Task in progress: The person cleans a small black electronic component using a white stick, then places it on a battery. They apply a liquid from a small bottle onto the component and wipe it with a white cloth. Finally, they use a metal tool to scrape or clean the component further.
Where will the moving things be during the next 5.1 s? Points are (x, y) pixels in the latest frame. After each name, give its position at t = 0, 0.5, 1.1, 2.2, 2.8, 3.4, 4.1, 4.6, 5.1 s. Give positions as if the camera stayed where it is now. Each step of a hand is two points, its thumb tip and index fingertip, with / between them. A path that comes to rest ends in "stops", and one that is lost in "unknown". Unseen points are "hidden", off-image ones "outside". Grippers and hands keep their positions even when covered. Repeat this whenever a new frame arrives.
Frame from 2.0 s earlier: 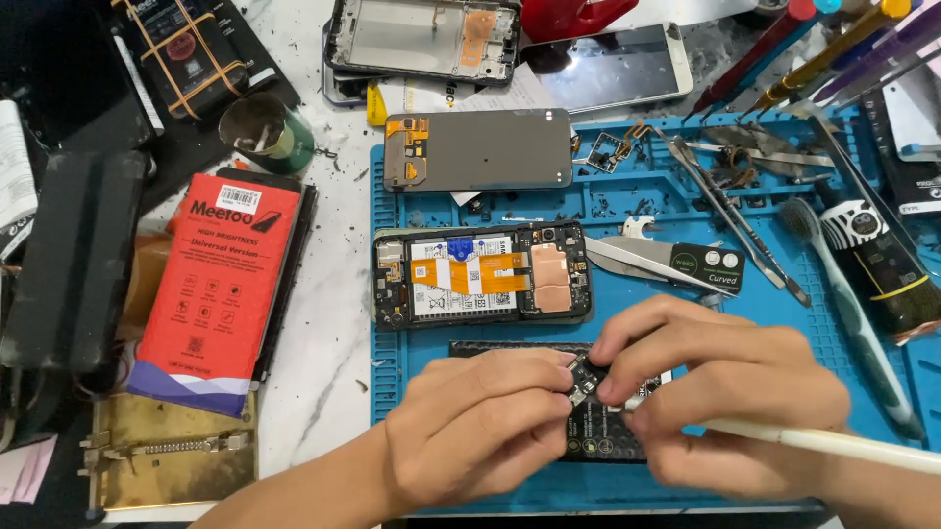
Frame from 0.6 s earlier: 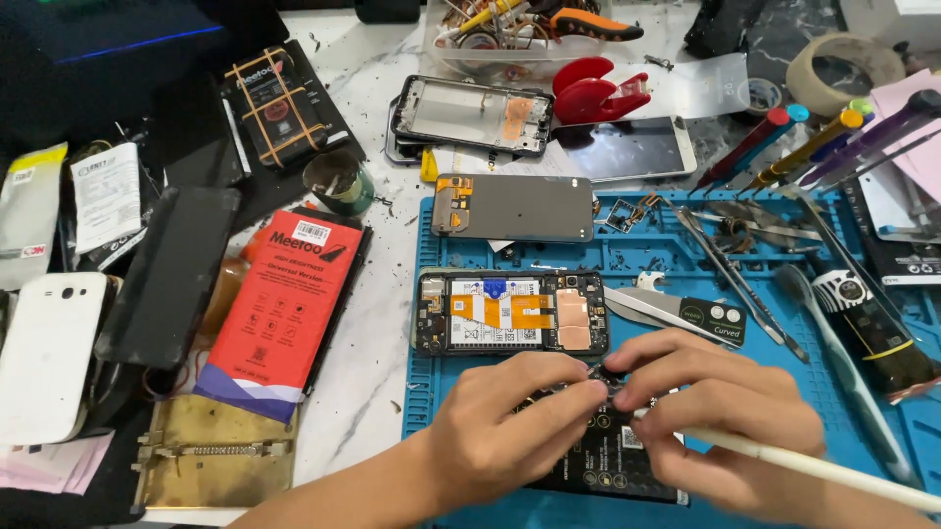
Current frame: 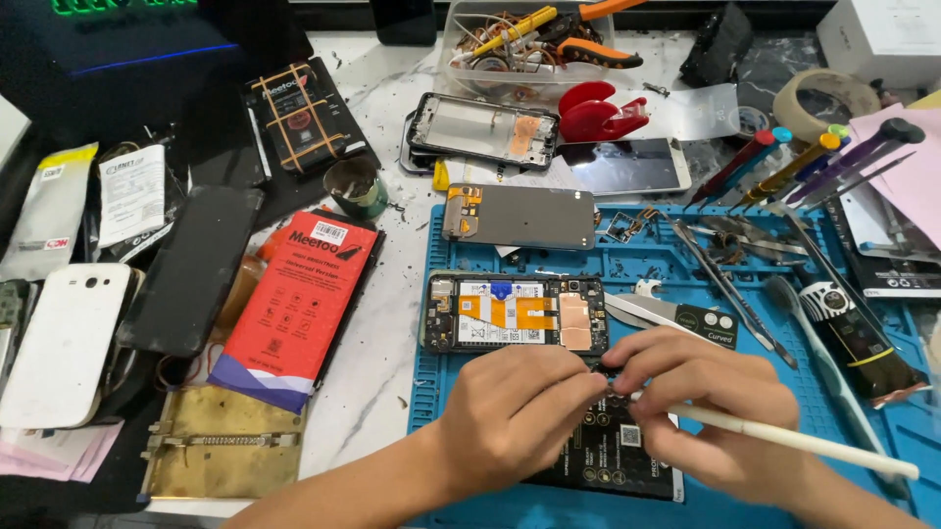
small black circuit board: (609, 378) (613, 373) (602, 376) (592, 366) (625, 337) (580, 364) (586, 372) stops
white-handled craft knife: (765, 432) (769, 432) (758, 432) (681, 391) (733, 366) (723, 408) (758, 422) (748, 434) (747, 431)
left hand: (594, 390)/(601, 377) (595, 391)/(603, 379) (581, 391)/(592, 377) (579, 351)/(584, 353) (582, 354)/(585, 299) (574, 351)/(582, 348) (584, 363)/(601, 341) (586, 371)/(591, 347) (587, 371)/(589, 346)
right hand: (633, 403)/(640, 411) (640, 409)/(639, 413) (625, 404)/(635, 409) (602, 392)/(605, 358) (636, 362)/(662, 344) (690, 396)/(657, 369) (646, 399)/(652, 396) (636, 405)/(647, 402) (642, 398)/(648, 398)

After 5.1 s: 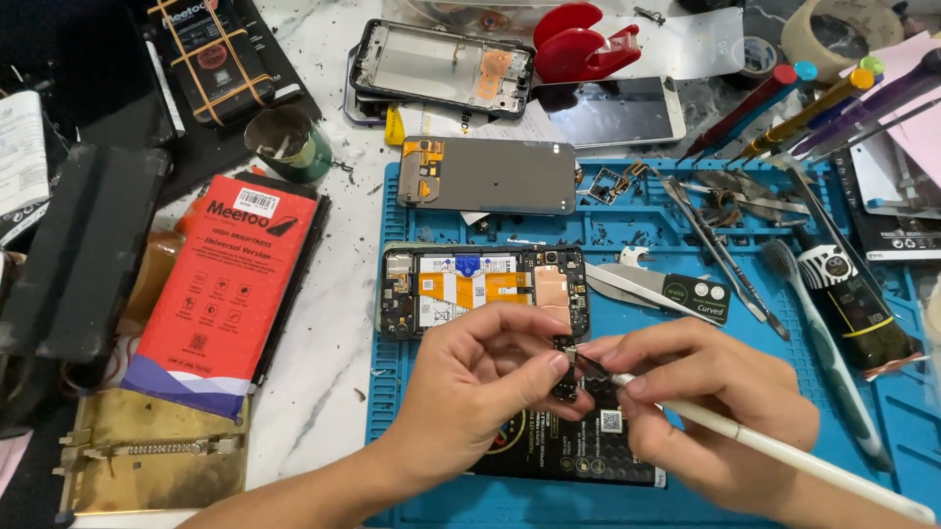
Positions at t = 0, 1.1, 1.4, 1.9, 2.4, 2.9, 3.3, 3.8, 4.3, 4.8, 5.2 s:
small black circuit board: (566, 370) (567, 357) (573, 361) (543, 328) (559, 352) (561, 369) (550, 338) (563, 360) stops
white-handled craft knife: (750, 441) (674, 422) (681, 417) (694, 425) (676, 408) (682, 408) (766, 426) (750, 467) stops
left hand: (563, 367)/(566, 335) (567, 370)/(593, 346) (581, 378)/(596, 349) (558, 340)/(565, 360) (577, 379)/(570, 349) (583, 387)/(581, 366) (557, 351)/(573, 297) (567, 377)/(563, 343) (571, 380)/(571, 345) (571, 379)/(573, 349) (574, 378)/(582, 334)
right hand: (627, 397)/(634, 399) (601, 388)/(599, 373) (605, 384)/(611, 366) (652, 403)/(613, 361) (585, 382)/(599, 366) (604, 381)/(611, 378) (684, 375)/(643, 347) (633, 416)/(640, 413) (629, 412)/(630, 412) (620, 419)/(624, 414) (626, 421)/(628, 412)

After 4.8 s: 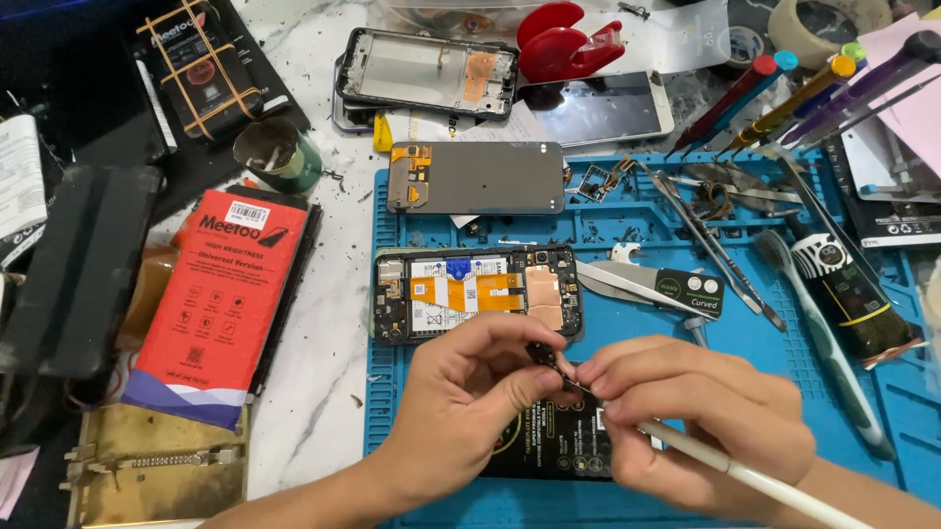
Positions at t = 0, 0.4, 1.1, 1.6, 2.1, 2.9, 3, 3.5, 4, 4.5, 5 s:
white-handled craft knife: (726, 464) (730, 460) (725, 460) (724, 458) (718, 457) (717, 456) (712, 457) (711, 458) (712, 455) (700, 451) (693, 450)
left hand: (557, 378)/(559, 347) (559, 377)/(567, 333) (555, 371)/(561, 307) (556, 371)/(561, 305) (554, 369)/(560, 306) (552, 371)/(564, 305) (552, 367)/(561, 305) (554, 367)/(563, 302) (561, 376)/(565, 300) (558, 371)/(571, 309) (557, 371)/(570, 310)
right hand: (604, 416)/(609, 411) (611, 418)/(613, 409) (610, 406)/(612, 405) (605, 412)/(613, 407) (602, 409)/(610, 406) (600, 404)/(607, 405) (591, 411)/(604, 409) (593, 416)/(604, 409) (600, 406)/(604, 406) (594, 403)/(603, 404) (588, 401)/(596, 405)

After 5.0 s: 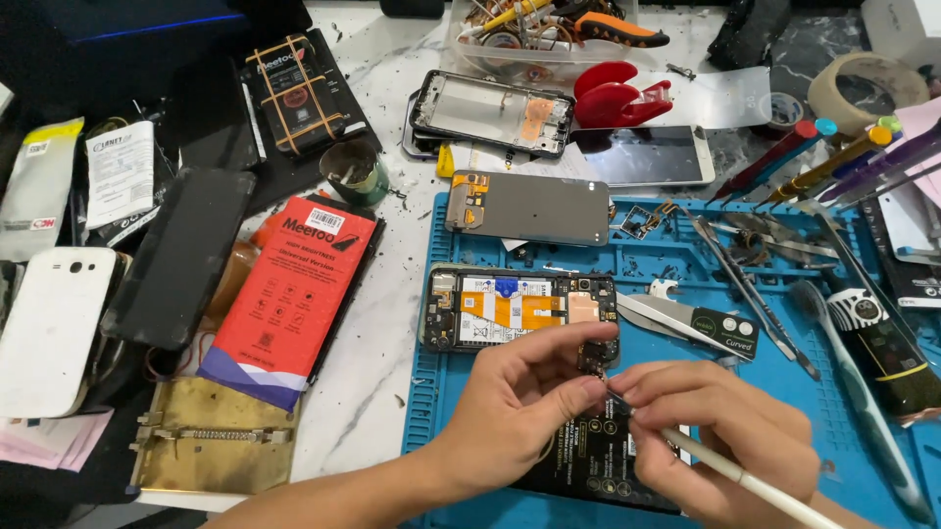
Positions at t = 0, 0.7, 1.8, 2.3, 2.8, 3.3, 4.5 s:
white-handled craft knife: (732, 470) (735, 469) (775, 475) (769, 483) stops

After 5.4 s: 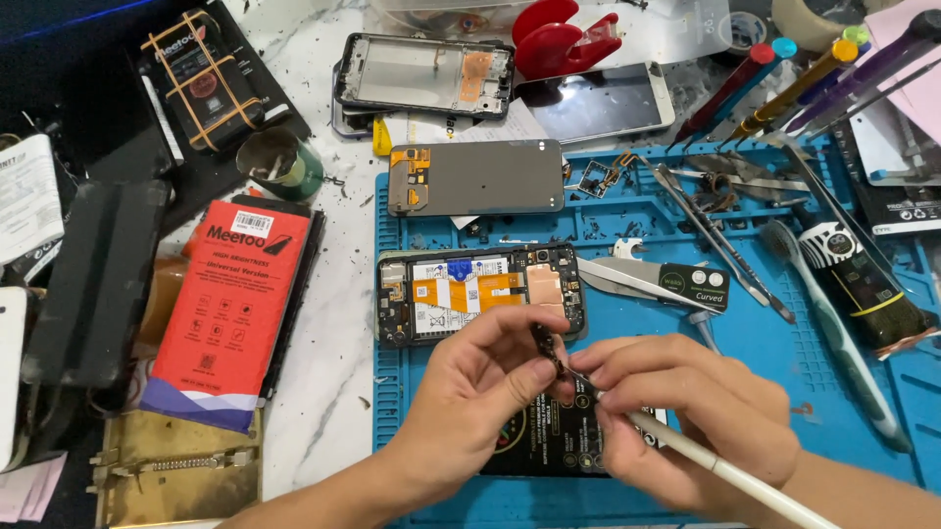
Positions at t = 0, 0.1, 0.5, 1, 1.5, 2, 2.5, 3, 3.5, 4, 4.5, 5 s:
small black circuit board: (551, 353) (551, 354) (553, 355) (559, 358) (556, 355) (555, 354) (558, 356) (556, 360) (554, 363) (550, 360) (546, 355) (560, 391)
white-handled craft knife: (709, 460) (697, 462) (671, 462) (698, 450) (686, 450) (683, 455) (690, 453) (704, 458) (720, 463) (717, 452) (736, 411) (715, 438)
left hand: (556, 366)/(566, 327) (556, 366)/(565, 327) (556, 366)/(565, 330) (557, 369)/(574, 327) (553, 368)/(573, 315) (559, 374)/(574, 315) (561, 379)/(576, 317) (559, 378)/(576, 318) (558, 381)/(577, 319) (557, 381)/(572, 319) (540, 368)/(552, 302) (557, 388)/(587, 357)
right hand: (599, 406)/(606, 406) (606, 402)/(604, 409) (594, 410)/(596, 408) (595, 404)/(605, 403) (593, 403)/(600, 406) (590, 407)/(593, 407) (596, 405)/(603, 408) (599, 406)/(605, 411) (604, 410)/(609, 411) (602, 409)/(607, 410) (624, 395)/(641, 379) (592, 420)/(609, 424)

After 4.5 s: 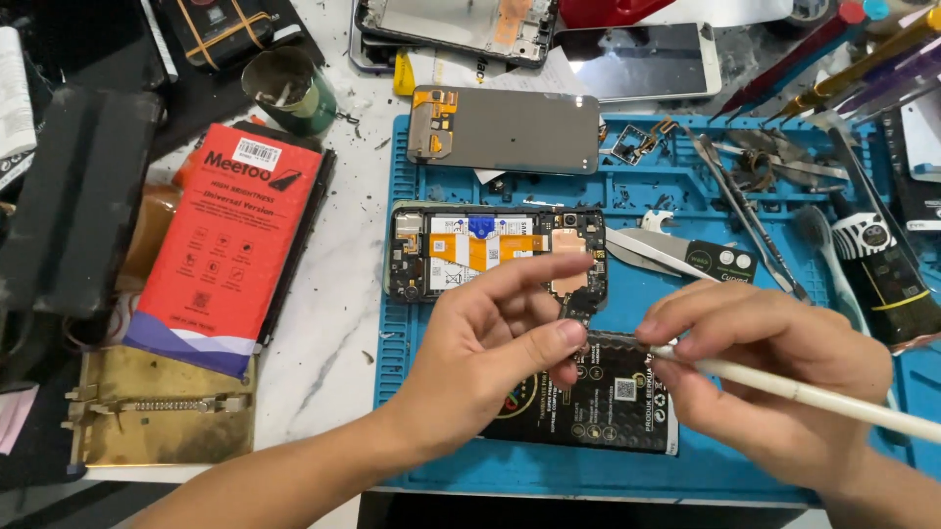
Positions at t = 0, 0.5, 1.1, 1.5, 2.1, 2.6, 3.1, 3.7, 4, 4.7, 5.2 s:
small black circuit board: (581, 319) (594, 357) (596, 357) (596, 359) (600, 350) stops
white-handled craft knife: (787, 389) (773, 415) (773, 411) (775, 411) (769, 403) (797, 417) (780, 419) stops
left hand: (577, 331)/(590, 264) (590, 353)/(620, 325) (590, 351)/(621, 325) (593, 356)/(623, 327) (599, 357)/(625, 330) (596, 354)/(620, 325) (587, 341)/(603, 313) (588, 346)/(606, 318) stops
right hand: (660, 366)/(683, 351) (633, 388)/(650, 394) (634, 387)/(653, 394) (633, 390)/(650, 396) (633, 384)/(650, 386) (632, 387)/(657, 391) (640, 379)/(665, 386) (633, 386)/(653, 393) stops

